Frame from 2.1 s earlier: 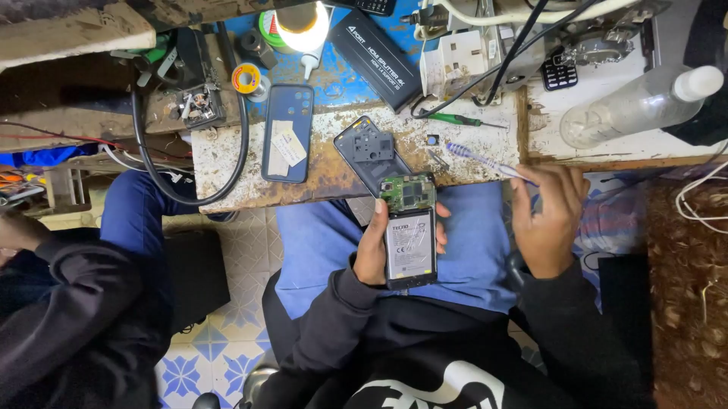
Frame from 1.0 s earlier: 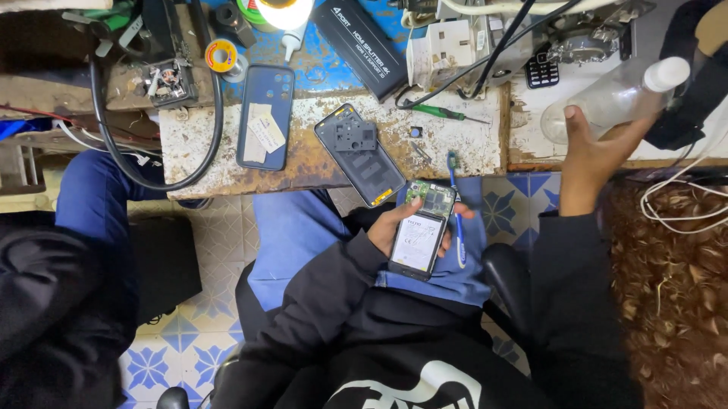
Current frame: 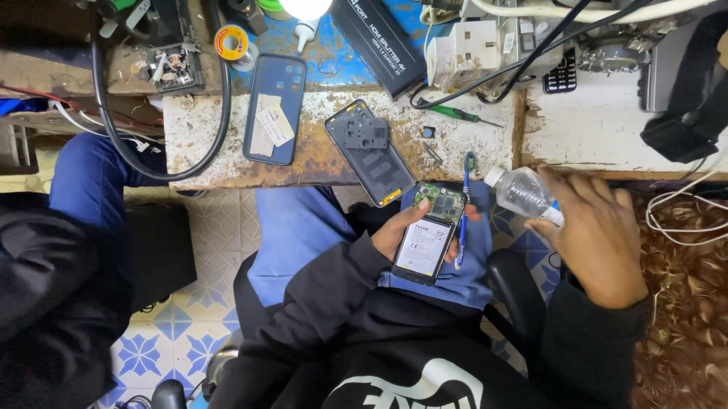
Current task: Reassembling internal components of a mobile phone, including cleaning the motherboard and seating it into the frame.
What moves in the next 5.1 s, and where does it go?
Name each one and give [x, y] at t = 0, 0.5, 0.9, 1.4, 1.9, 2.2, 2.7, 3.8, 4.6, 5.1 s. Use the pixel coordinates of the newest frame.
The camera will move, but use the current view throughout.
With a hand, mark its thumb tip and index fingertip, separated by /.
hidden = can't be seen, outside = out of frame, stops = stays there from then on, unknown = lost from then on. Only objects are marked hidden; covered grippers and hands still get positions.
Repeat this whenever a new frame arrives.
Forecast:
opened phone with green motherboard and battery: [428, 233] [428, 232] [428, 232] [428, 232] [427, 232] [427, 232] [427, 233] [433, 247] [422, 246] [409, 237]
blue and white toothbrush: [464, 210] [464, 209] [464, 209] [463, 209] [463, 209] [463, 209] [463, 211] [470, 216] [448, 197] [481, 196]
clear plastic bottle with white cap: [532, 198] [533, 202] [532, 203] [531, 203] [533, 198] [533, 196] [535, 196] [634, 135] stops
left hand: [426, 202]/[474, 208] [425, 201]/[473, 207] [424, 201]/[473, 206] [424, 201]/[472, 207] [424, 200]/[472, 206] [423, 200]/[473, 207] [423, 201]/[473, 208] [428, 223]/[479, 216] [442, 236]/[449, 199] [422, 221]/[435, 202]
right hand: [528, 228]/[544, 168] [529, 229]/[544, 171] [527, 232]/[544, 172] [526, 231]/[541, 173] [527, 226]/[547, 169] [526, 224]/[547, 167] [530, 223]/[548, 166] [594, 140]/[677, 123] [463, 221]/[447, 212] [498, 205]/[487, 189]

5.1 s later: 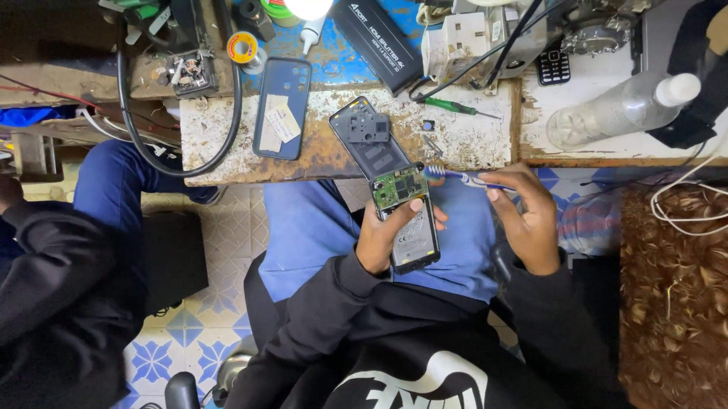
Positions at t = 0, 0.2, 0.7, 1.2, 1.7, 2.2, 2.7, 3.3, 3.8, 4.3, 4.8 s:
blue and white toothbrush: [474, 178] [466, 189] [461, 194] [465, 191] [458, 193] [452, 197] [454, 196] [456, 197] [468, 200] [454, 204] [449, 206]
left hand: [418, 203]/[431, 186] [416, 202]/[430, 180] [434, 205]/[440, 182] [424, 205]/[438, 183] [416, 205]/[431, 178] [412, 208]/[419, 175] [414, 209]/[421, 176] [416, 209]/[423, 174] [412, 214]/[421, 183] [409, 215]/[420, 186] [406, 211]/[415, 180]
right hand: [490, 186]/[480, 172] [493, 189]/[488, 176] [485, 192]/[482, 179] [489, 190]/[489, 179] [483, 193]/[479, 184] [477, 196]/[472, 187] [480, 196]/[478, 185] [483, 195]/[483, 186] [495, 198]/[491, 184] [477, 200]/[473, 192] [471, 206]/[469, 199]

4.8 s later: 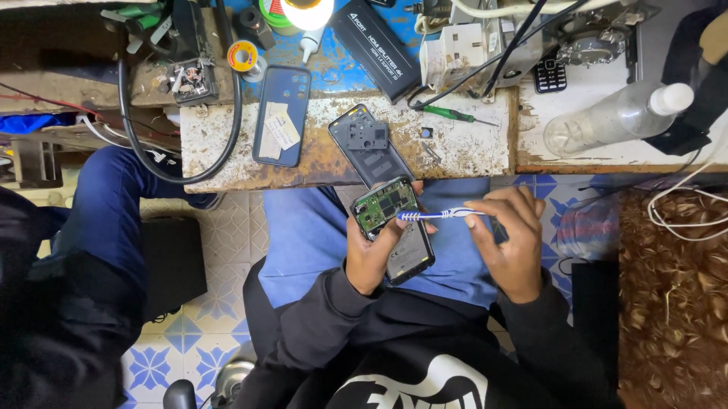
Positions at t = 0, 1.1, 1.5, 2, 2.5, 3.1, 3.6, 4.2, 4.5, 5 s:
blue and white toothbrush: [446, 214] [438, 212] [450, 203] [469, 203] [451, 207] [461, 201] [458, 203] [451, 210] [488, 198] [475, 203]
left hand: [403, 219]/[412, 188] [395, 217]/[398, 176] [396, 217]/[401, 178] [401, 220]/[409, 179] [406, 221]/[411, 187] [413, 216]/[417, 187] stops
right hand: [467, 214]/[466, 207] [458, 215]/[458, 208] [470, 208]/[471, 201] [486, 208]/[487, 195] [473, 208]/[486, 206] [483, 201]/[499, 200] [483, 203]/[498, 201] [476, 209]/[489, 209] [510, 201]/[519, 199] [495, 205]/[501, 202]

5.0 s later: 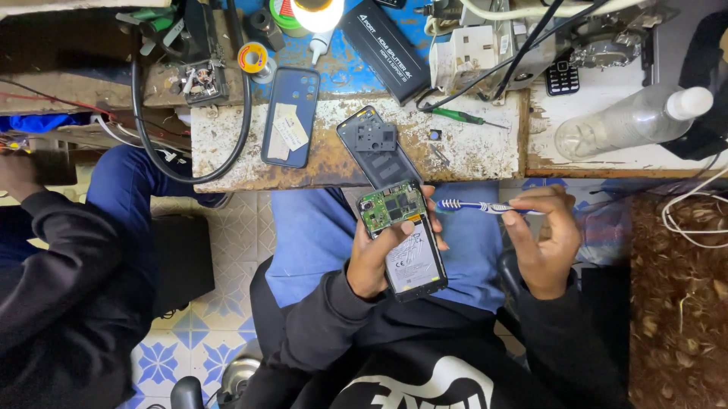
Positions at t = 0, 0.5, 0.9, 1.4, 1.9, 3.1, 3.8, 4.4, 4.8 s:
blue and white toothbrush: [485, 207] [465, 213] [457, 220] [466, 212] [459, 215] [482, 208] [466, 208] [469, 208] [472, 205]
left hand: [414, 232]/[431, 191] [414, 229]/[424, 188] [414, 228]/[424, 187] [411, 231]/[419, 189] [409, 232]/[417, 187] [411, 228]/[422, 185] [418, 223]/[423, 187] stops
right hand: [505, 209]/[512, 206] [489, 214]/[500, 212] [483, 219]/[494, 217] [492, 211]/[504, 211] [488, 214]/[497, 215] [502, 210]/[507, 207] [490, 209]/[504, 207] [496, 207]/[508, 204] [501, 204]/[512, 202]

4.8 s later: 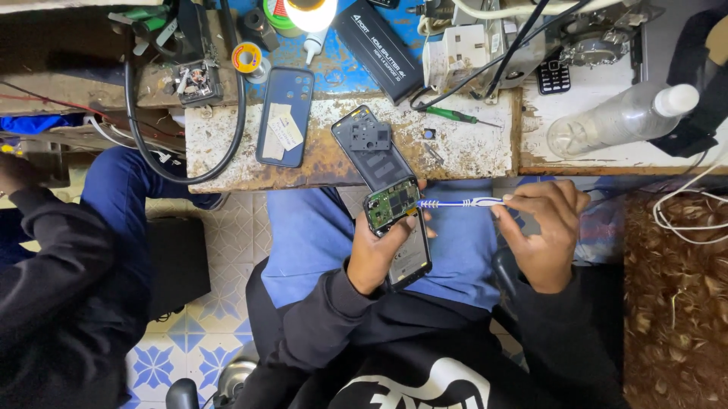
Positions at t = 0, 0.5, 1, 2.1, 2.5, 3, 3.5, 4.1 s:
blue and white toothbrush: [466, 202] [486, 199] [455, 215] [459, 213] [451, 219] [458, 211] [466, 209] [483, 205]
left hand: [415, 221]/[420, 187] [411, 233]/[423, 188] [410, 230]/[417, 189] [413, 232]/[419, 191] [413, 234]/[419, 191] [411, 234]/[417, 190] [412, 237]/[422, 192] [407, 232]/[418, 190]
right hand: [494, 201]/[505, 199] [504, 204]/[512, 201] [481, 214]/[491, 211] [486, 211]/[496, 208] [478, 218]/[488, 216] [483, 210]/[495, 205] [491, 210]/[504, 206] [506, 209]/[515, 200]

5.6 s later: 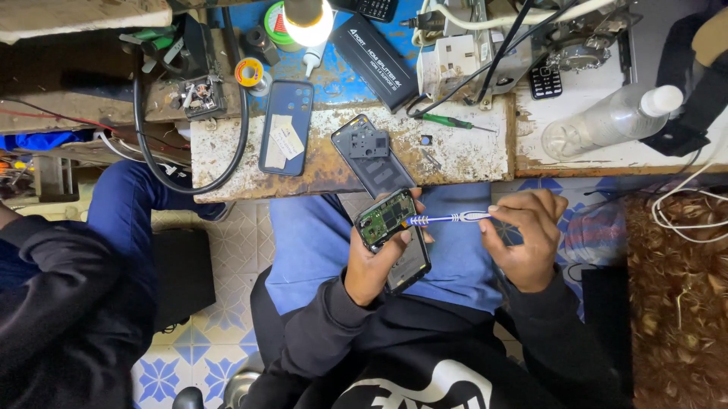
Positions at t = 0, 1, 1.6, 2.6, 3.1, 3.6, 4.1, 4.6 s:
opened phone with green motherboard and battery: [394, 240] [392, 242] [386, 255] [400, 234] [404, 238] stops
blue and white toothbrush: [456, 217] [489, 161] [463, 133] [458, 130] stops
left hand: [408, 235]/[414, 196] [408, 235]/[416, 197] [403, 250]/[410, 206] [427, 225]/[419, 189] [420, 227]/[415, 191] [417, 233]/[410, 194] [424, 234]/[418, 195] [418, 232]/[416, 194]
right hand: [479, 218]/[489, 211] [502, 177]/[512, 170] [480, 146]/[480, 139] [412, 221]/[405, 180] [422, 221]/[410, 185] [414, 223]/[404, 185] [426, 221]/[409, 187] [419, 223]/[407, 183]

